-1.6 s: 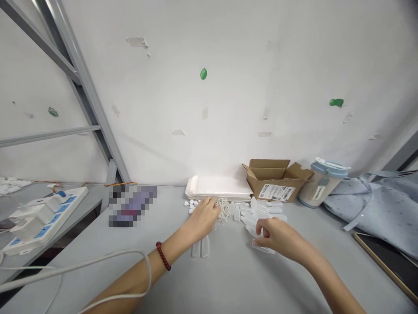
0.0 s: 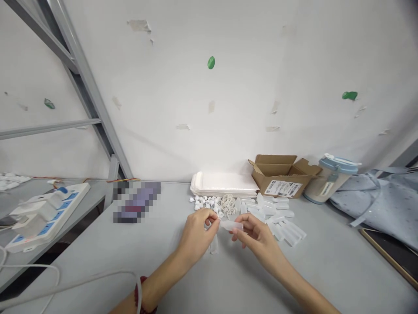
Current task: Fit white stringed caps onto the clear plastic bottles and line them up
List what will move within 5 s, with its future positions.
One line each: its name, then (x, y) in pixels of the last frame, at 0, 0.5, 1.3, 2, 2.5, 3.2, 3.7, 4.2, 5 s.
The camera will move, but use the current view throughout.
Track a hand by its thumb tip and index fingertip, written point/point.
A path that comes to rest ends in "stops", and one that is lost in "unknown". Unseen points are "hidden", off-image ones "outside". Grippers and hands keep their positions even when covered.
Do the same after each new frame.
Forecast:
clear plastic bottle: (232, 226) (234, 223) (231, 232) (233, 234) (231, 236) (233, 240) (237, 231) (237, 235) (228, 236)
white stringed cap: (216, 221) (220, 217) (226, 221) (229, 224) (227, 226) (231, 229) (235, 220) (235, 224) (225, 227)
left hand: (217, 220)/(220, 225) (221, 221)/(225, 224) (228, 222)/(229, 223) (231, 225)/(228, 226) (231, 227)/(226, 229) (232, 228)/(236, 228) (226, 229)/(232, 224) (232, 243)/(238, 225) (226, 246)/(230, 231)
right hand: (234, 227)/(236, 226) (235, 225)/(237, 224) (228, 238)/(224, 218) (229, 241)/(225, 221) (228, 241)/(223, 227) (234, 234)/(225, 231) (237, 223)/(236, 223) (234, 225)/(232, 227) (226, 240)/(224, 240)

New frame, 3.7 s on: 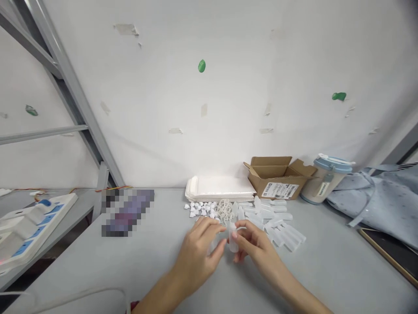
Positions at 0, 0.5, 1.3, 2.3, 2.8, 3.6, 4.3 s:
clear plastic bottle: (233, 240) (234, 244) (224, 245) (219, 251) (217, 251) stops
white stringed cap: (232, 227) (232, 231) (222, 235) (217, 239) (216, 239) stops
left hand: (222, 238)/(229, 232) (229, 252)/(235, 231) (223, 255)/(227, 238) (208, 266)/(212, 225) (201, 274)/(202, 245) (200, 267)/(203, 247) (204, 274)/(206, 240)
right hand: (233, 230)/(233, 229) (231, 233)/(230, 234) (223, 249)/(221, 249) (225, 269)/(219, 249) (225, 269)/(222, 258) (223, 269)/(222, 259) (219, 270)/(218, 256)

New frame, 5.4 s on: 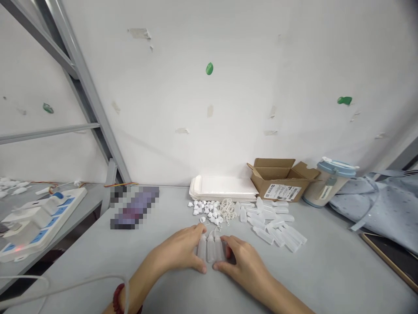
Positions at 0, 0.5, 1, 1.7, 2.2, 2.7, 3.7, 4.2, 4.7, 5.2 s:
clear plastic bottle: (263, 235) (263, 235) (263, 235) (261, 233) (259, 234) (241, 234) (235, 237) (238, 239) (240, 245) (246, 240)
white stringed cap: hidden hidden hidden hidden (229, 207) (225, 227) (226, 230) (230, 233) (233, 236) (239, 226)
left hand: (205, 273)/(206, 236) (210, 265)/(205, 234) (208, 225)/(207, 223) (228, 217)/(229, 223) (228, 210)/(229, 218) (222, 227)/(225, 233) (224, 231)/(228, 234) (231, 231)/(231, 237) (236, 234)/(235, 238) (234, 241)/(237, 231)
right hand: (216, 266)/(222, 256) (217, 269)/(221, 254) (229, 250)/(230, 237) (265, 237)/(261, 229) (262, 239)/(258, 234) (242, 239)/(237, 233) (238, 245)/(232, 232) (238, 242)/(232, 235) (234, 247)/(231, 236) (243, 228)/(234, 227)

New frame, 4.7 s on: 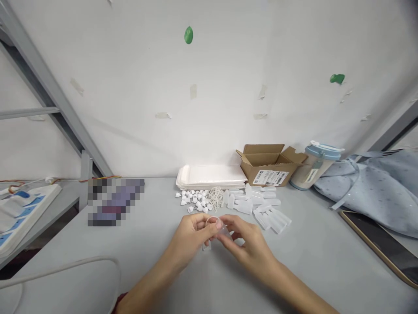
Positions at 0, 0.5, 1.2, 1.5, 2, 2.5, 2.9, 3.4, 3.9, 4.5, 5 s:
clear plastic bottle: (225, 233) (230, 228) (225, 228) (225, 230) (220, 232) (214, 237) (213, 238) (213, 233) (216, 236) stops
white stringed cap: (219, 224) (225, 214) (223, 214) (224, 216) (218, 221) (213, 226) stops
left hand: (222, 222)/(221, 226) (220, 229)/(223, 219) (223, 235)/(229, 216) (222, 235)/(230, 219) (220, 240)/(225, 222) (210, 244)/(218, 230) (210, 248)/(217, 234) (214, 239)/(213, 225) (202, 215)/(201, 214) (191, 204)/(190, 204) (211, 238)/(210, 223)
right hand: (220, 235)/(217, 224) (229, 216)/(220, 215) (227, 216)/(215, 219) (223, 221)/(214, 228) (218, 225)/(214, 226) (221, 233)/(215, 231) (220, 237)/(216, 239) (222, 236)/(215, 234) (218, 254)/(214, 226) (214, 256)/(213, 229) (212, 259)/(213, 231)

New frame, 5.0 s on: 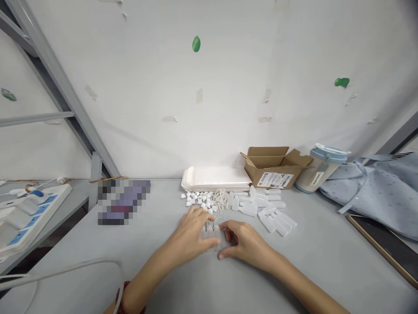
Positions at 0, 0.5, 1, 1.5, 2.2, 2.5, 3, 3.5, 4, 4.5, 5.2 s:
clear plastic bottle: hidden hidden hidden hidden (235, 204) (235, 202) (240, 197) (247, 196) (245, 201) (223, 226) (225, 226)
white stringed cap: hidden hidden hidden hidden hidden hidden (225, 189) (224, 180) (220, 185) (213, 214) (222, 217)
left hand: (217, 239)/(215, 224) (223, 259)/(220, 233) (220, 254)/(220, 233) (211, 218)/(212, 213) (221, 205)/(224, 207) (227, 207)/(226, 209) (226, 189)/(224, 194) (224, 175)/(222, 180) (218, 187)/(219, 189) (210, 211)/(213, 215) (217, 221)/(226, 221)
right hand: (218, 260)/(218, 233) (217, 259)/(219, 235) (218, 260)/(219, 235) (220, 251)/(222, 234) (247, 210)/(237, 208) (238, 210)/(232, 207) (244, 204)/(239, 201) (250, 199)/(248, 198) (246, 201)/(247, 200) (228, 230)/(224, 223) (226, 231)/(219, 215)

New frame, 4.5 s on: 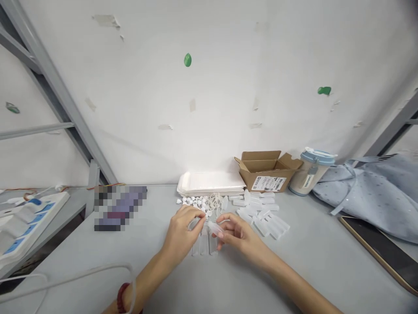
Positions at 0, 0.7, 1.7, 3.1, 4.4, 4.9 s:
clear plastic bottle: (216, 229) (218, 229) (221, 225) (220, 230) (221, 239) (220, 240)
white stringed cap: (206, 218) (214, 220) (217, 217) (218, 225) (220, 227) (220, 230)
left hand: (203, 215)/(207, 219) (209, 224)/(218, 224) (212, 230)/(221, 231) (221, 231)/(215, 231) (223, 249)/(229, 229) (219, 252)/(227, 232)
right hand: (220, 233)/(217, 226) (218, 234)/(212, 219) (221, 229)/(219, 218) (218, 232)/(218, 227) (224, 229)/(219, 231) (224, 232)/(218, 233)

